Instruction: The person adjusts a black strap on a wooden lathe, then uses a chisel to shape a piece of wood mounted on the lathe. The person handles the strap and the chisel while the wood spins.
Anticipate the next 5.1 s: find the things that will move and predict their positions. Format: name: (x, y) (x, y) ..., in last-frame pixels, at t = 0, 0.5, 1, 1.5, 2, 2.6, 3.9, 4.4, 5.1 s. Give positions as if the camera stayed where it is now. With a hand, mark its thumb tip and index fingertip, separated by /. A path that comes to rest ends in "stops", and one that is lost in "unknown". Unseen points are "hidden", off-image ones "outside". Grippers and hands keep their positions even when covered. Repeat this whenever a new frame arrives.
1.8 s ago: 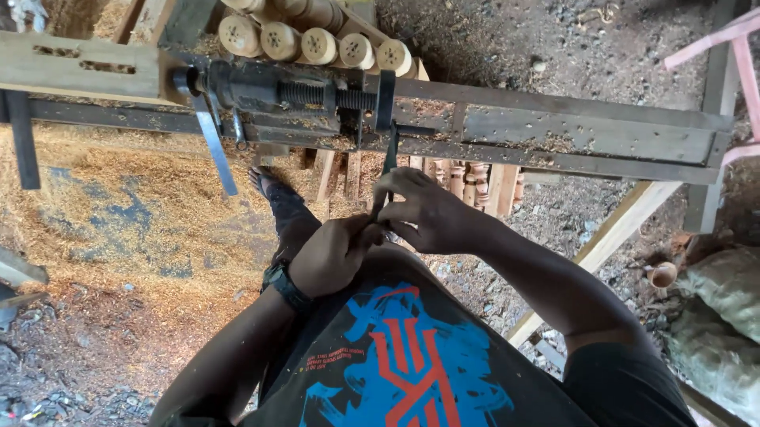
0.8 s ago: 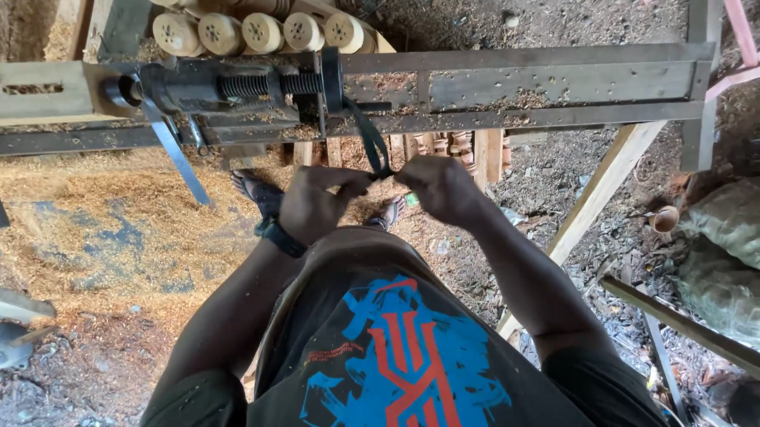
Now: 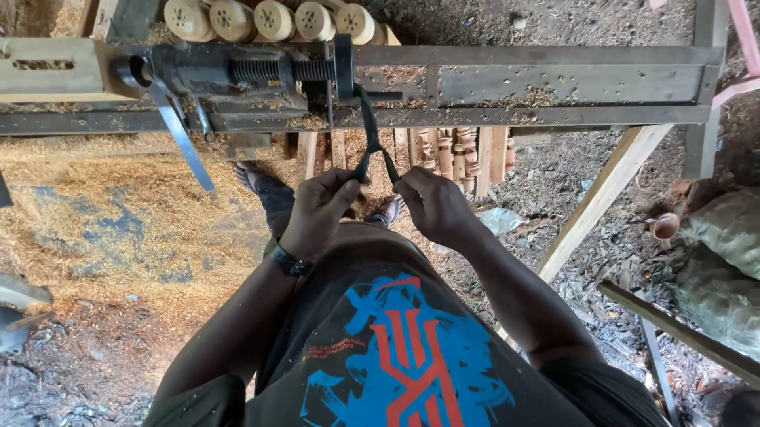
black rubber strap: (373, 140) (380, 133) (362, 138) (370, 114) (349, 128) (371, 147) (357, 148) (365, 142) (368, 160)
left hand: (354, 183)/(361, 182) (371, 164)/(384, 141) (372, 200)/(371, 192) (369, 174)/(371, 187) (339, 170)/(343, 172) (367, 196)/(383, 195) (355, 186)/(359, 195) (353, 182)/(361, 174) (366, 234)/(379, 222)
right hand: (398, 186)/(403, 194) (406, 181)/(408, 188) (371, 153)/(361, 143) (371, 127)/(370, 132) (344, 153)/(361, 138) (393, 222)/(393, 216) (358, 199)/(369, 149) (393, 192)/(397, 202) (386, 250)/(390, 252)

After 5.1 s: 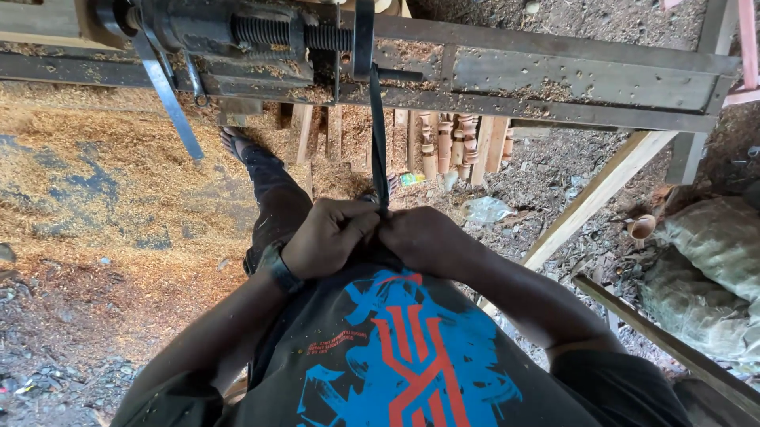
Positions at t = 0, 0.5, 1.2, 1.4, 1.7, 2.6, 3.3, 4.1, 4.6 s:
black rubber strap: (379, 142) (363, 132) (353, 123) (356, 116) (355, 107) (372, 126) (368, 103) (371, 98) (380, 109)
left hand: (372, 222)/(386, 211) (359, 230)/(354, 206) (313, 185)/(327, 191) (325, 180)/(330, 189) (342, 180)/(335, 179) (366, 175)/(372, 197) (374, 140)/(378, 152) (373, 119)/(379, 106) (379, 140)/(383, 137)
right hand: (389, 240)/(393, 242) (341, 198)/(368, 217) (334, 195)/(330, 179) (336, 186)/(325, 174) (339, 180)/(335, 168) (377, 176)/(371, 150) (383, 146)/(382, 144) (396, 130)/(403, 136) (413, 149)/(412, 164)

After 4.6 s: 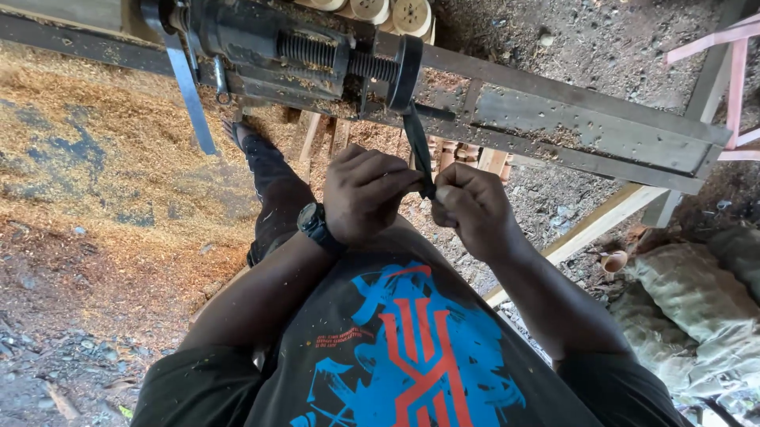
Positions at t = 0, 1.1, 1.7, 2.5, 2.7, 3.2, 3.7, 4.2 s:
black rubber strap: (419, 151) (420, 143) (424, 154) (424, 143) (414, 144) (394, 154) (397, 151) (388, 137)
left hand: (417, 184)/(420, 180) (410, 159)/(417, 171) (413, 172)/(420, 184) (413, 173)/(417, 183) (396, 161)/(401, 172) (363, 149)/(373, 165) (373, 134)/(371, 134) (354, 129)/(366, 149)
right hand: (443, 191)/(439, 204) (429, 196)/(431, 201) (431, 207)/(428, 239) (431, 195)/(435, 214) (405, 193)/(412, 219) (393, 226)/(399, 247) (385, 206)/(389, 225) (367, 160)/(375, 188)

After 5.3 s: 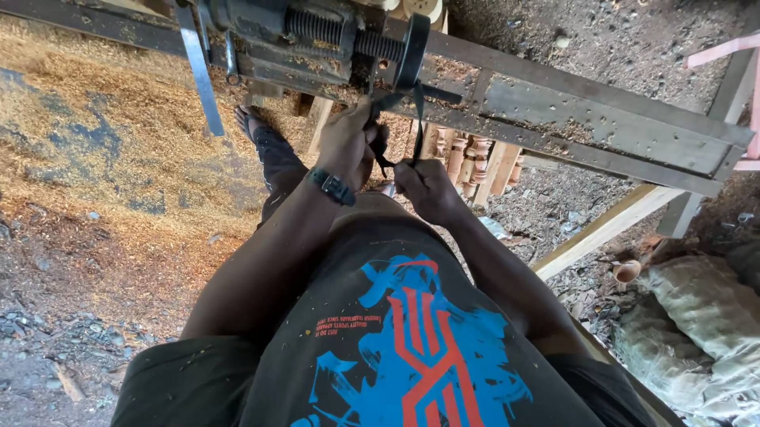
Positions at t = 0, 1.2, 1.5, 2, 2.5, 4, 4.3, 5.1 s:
black rubber strap: (399, 125) (477, 23) (459, 53) (446, 67) (446, 73) (440, 67) stops
left hand: (361, 100)/(371, 121) outside/(408, 4) (438, 4)/(428, 5) (469, 1)/outside outside outside (189, 64)/(209, 45) (72, 185)/(82, 158)
right hand: (396, 163)/(399, 194) outside outside outside/(479, 6) (494, 4)/outside (560, 83)/(543, 107) (434, 206)/(432, 203) (275, 245)/(284, 235)

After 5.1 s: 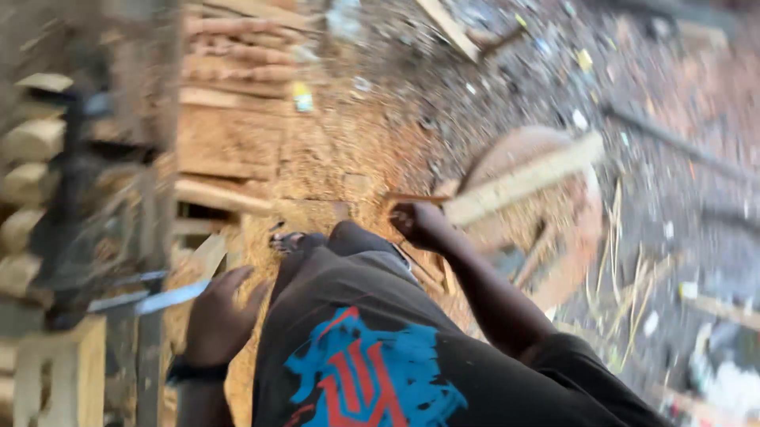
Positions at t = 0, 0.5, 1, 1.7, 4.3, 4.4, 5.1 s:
long dark-handled chisel: hidden hidden (72, 339) (72, 339) hidden outside outside
left hand: (269, 285)/(257, 271) (280, 350)/(274, 343) (210, 424)/(209, 407) (145, 378)/(153, 365) outside outside outside
right hand: (395, 222)/(392, 214) (382, 296)/(381, 287) (315, 300)/(316, 291) (153, 357)/(153, 341) unknown

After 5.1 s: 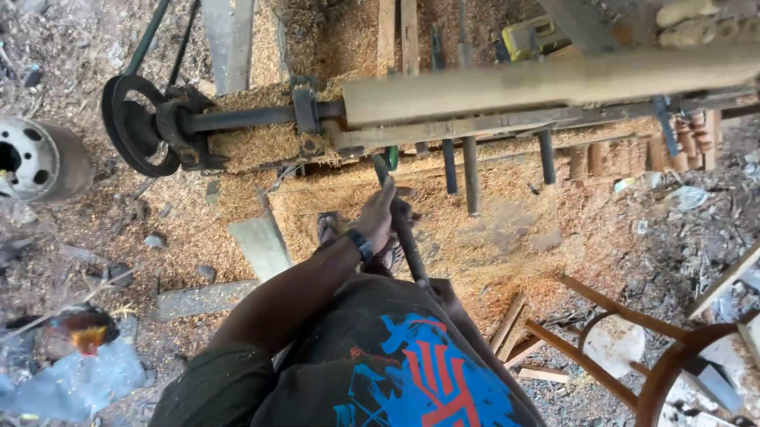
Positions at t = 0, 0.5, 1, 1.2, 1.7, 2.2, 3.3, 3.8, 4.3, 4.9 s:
long dark-handled chisel: (401, 225) (388, 218) (390, 221) (386, 222) (387, 228) (374, 221) stops
left hand: (390, 177)/(413, 193) (385, 167)/(401, 191) (385, 170)/(399, 194) (380, 169)/(395, 194) (377, 170)/(394, 197) (363, 163)/(388, 196) (357, 151)/(379, 186) stops
right hand: (420, 288)/(419, 299) (424, 290)/(425, 293) (390, 294)/(394, 293) (387, 293)/(391, 292) (383, 288)/(386, 284) (387, 287)/(391, 290) (383, 273)/(383, 284) (382, 275)/(383, 285) (382, 274)/(384, 286) (384, 272)/(387, 289)

